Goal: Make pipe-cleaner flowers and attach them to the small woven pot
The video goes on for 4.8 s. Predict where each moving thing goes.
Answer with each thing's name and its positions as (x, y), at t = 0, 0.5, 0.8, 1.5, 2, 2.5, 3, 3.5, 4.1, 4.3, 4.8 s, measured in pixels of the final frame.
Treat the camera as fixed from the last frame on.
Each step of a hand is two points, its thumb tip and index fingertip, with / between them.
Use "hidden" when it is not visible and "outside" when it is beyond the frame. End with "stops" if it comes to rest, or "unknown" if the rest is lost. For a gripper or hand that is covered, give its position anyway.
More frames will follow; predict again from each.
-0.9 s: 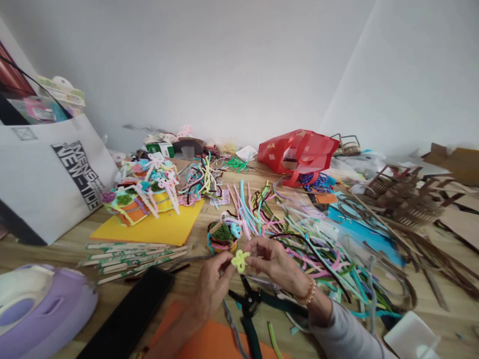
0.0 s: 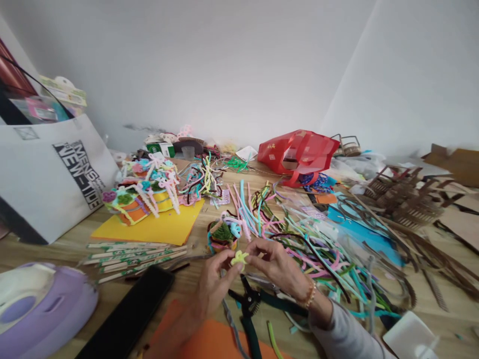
yellow pipe-cleaner flower: (239, 258) (239, 262) (239, 264) (241, 270) (240, 272) (240, 262) (243, 266) (243, 273) (241, 269) (240, 270) (241, 264)
left hand: (242, 264)/(243, 263) (244, 259)/(239, 267) (243, 263)/(238, 274) (246, 271)/(241, 278) (248, 271)/(242, 278) (244, 262)/(242, 269) (245, 267)/(245, 269) (245, 270)/(242, 279) (245, 265)/(240, 273) (246, 267)/(240, 276) (243, 264)/(240, 268)
right hand: (245, 257)/(247, 261) (248, 259)/(247, 267) (247, 264)/(251, 274) (247, 267)/(246, 270) (244, 270)/(242, 278) (247, 263)/(249, 271) stops

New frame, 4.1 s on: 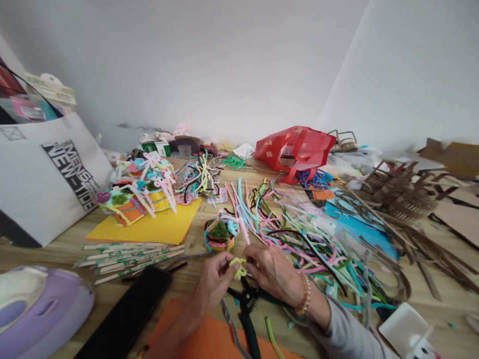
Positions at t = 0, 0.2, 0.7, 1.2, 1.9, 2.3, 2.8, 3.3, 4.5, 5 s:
yellow pipe-cleaner flower: (239, 266) (237, 268) (238, 262) (238, 267) (237, 261) (237, 257) (239, 259) stops
left hand: (242, 263)/(238, 270) (243, 265)/(237, 273) (240, 262)/(238, 266) (239, 265)/(238, 274) (240, 260)/(236, 264) (238, 261)/(235, 261) (238, 263)/(238, 265) (247, 273)/(247, 256) (242, 265)/(241, 265) (231, 265)/(237, 273)
right hand: (246, 264)/(248, 268) (243, 266)/(244, 270) (246, 264)/(246, 271) (245, 266)/(245, 271) (243, 260)/(249, 265) (236, 264)/(243, 273) (238, 267)/(241, 273) (247, 254)/(249, 257) (240, 257)/(241, 262) (239, 259)/(242, 264)

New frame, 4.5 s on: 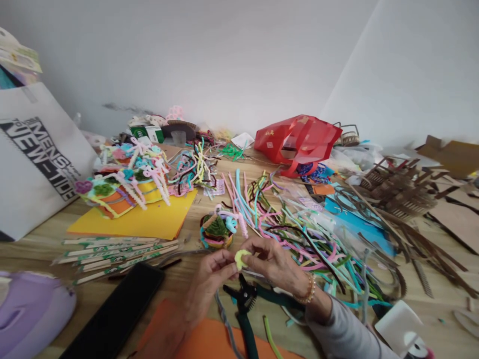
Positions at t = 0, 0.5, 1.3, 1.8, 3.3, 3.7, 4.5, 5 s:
yellow pipe-cleaner flower: (241, 258) (239, 260) (238, 259) (221, 225) (212, 224) (215, 225) stops
left hand: (241, 266)/(239, 266) (229, 265)/(235, 274) (228, 265)/(232, 277) (205, 239)/(209, 234) (205, 242)/(211, 239) stops
right hand: (240, 258)/(240, 263) (239, 260)/(241, 265) (238, 256)/(240, 261) (226, 224)/(225, 228) (221, 222)/(214, 224) (222, 222)/(219, 226) (221, 224)/(218, 225) (218, 224)/(213, 226)

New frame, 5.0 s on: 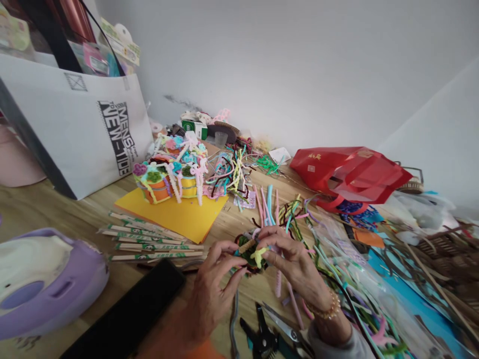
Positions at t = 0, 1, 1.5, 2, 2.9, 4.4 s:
yellow pipe-cleaner flower: (260, 256) (248, 256) (252, 257) (249, 260) (255, 254) (256, 251)
left hand: (240, 268)/(248, 268) (238, 264)/(244, 251) (241, 263)/(245, 250) (237, 263)/(245, 253) (248, 257)/(250, 241) (262, 285)/(269, 288)
right hand: (262, 252)/(257, 253) (257, 255)/(252, 256) (263, 251)/(258, 254) (258, 254)/(255, 260) (265, 250)/(262, 254) (315, 242)/(309, 242)

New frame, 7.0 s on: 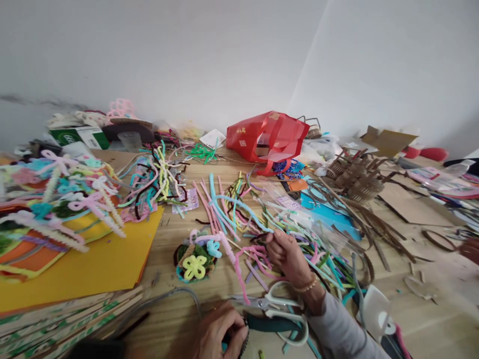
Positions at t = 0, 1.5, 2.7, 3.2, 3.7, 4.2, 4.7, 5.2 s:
light blue pipe cleaner: (245, 207) (206, 356) outside outside outside outside outside outside
left hand: (245, 326)/(243, 342) (228, 307)/(220, 316) (225, 305)/(218, 320) (230, 298)/(224, 319) (231, 292)/(229, 295) (234, 303)/(233, 300) (233, 299)/(234, 299) (237, 303)/(234, 299)
right hand: (276, 233)/(269, 244) (239, 294)/(220, 274) (246, 291)/(230, 282) (242, 296)/(230, 288) (235, 285)/(237, 288) (238, 285)/(233, 279) (240, 291)/(238, 284) (239, 292)/(237, 285)

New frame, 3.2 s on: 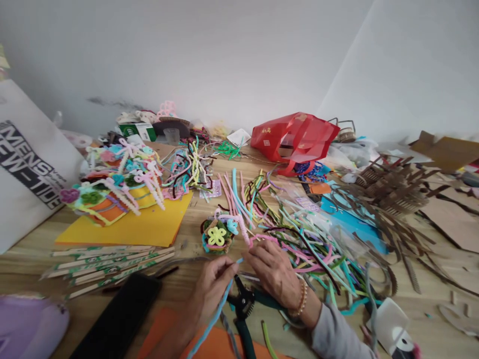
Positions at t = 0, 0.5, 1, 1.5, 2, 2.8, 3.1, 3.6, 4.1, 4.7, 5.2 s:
light blue pipe cleaner: (215, 316) (227, 309) (231, 316) (231, 315) (240, 318) (238, 321) (230, 321) (222, 321) (240, 326) (251, 328) (266, 333)
left hand: (241, 265)/(235, 280) (242, 262)/(240, 265) (244, 273)/(243, 271) (243, 269)/(244, 271) (246, 274)/(244, 271) (247, 269)/(243, 277) (247, 269)/(242, 279) (252, 276)/(243, 286) (254, 273)/(247, 284) stops
right hand: (251, 267)/(241, 260) (246, 258)/(247, 262) (249, 257)/(245, 255) (250, 261)/(248, 258) (249, 262)/(248, 259) (250, 267)/(249, 265) (251, 265)/(248, 265) (252, 266)/(247, 268) (252, 267)/(248, 269) (252, 267)/(248, 267) (253, 266)/(249, 264)

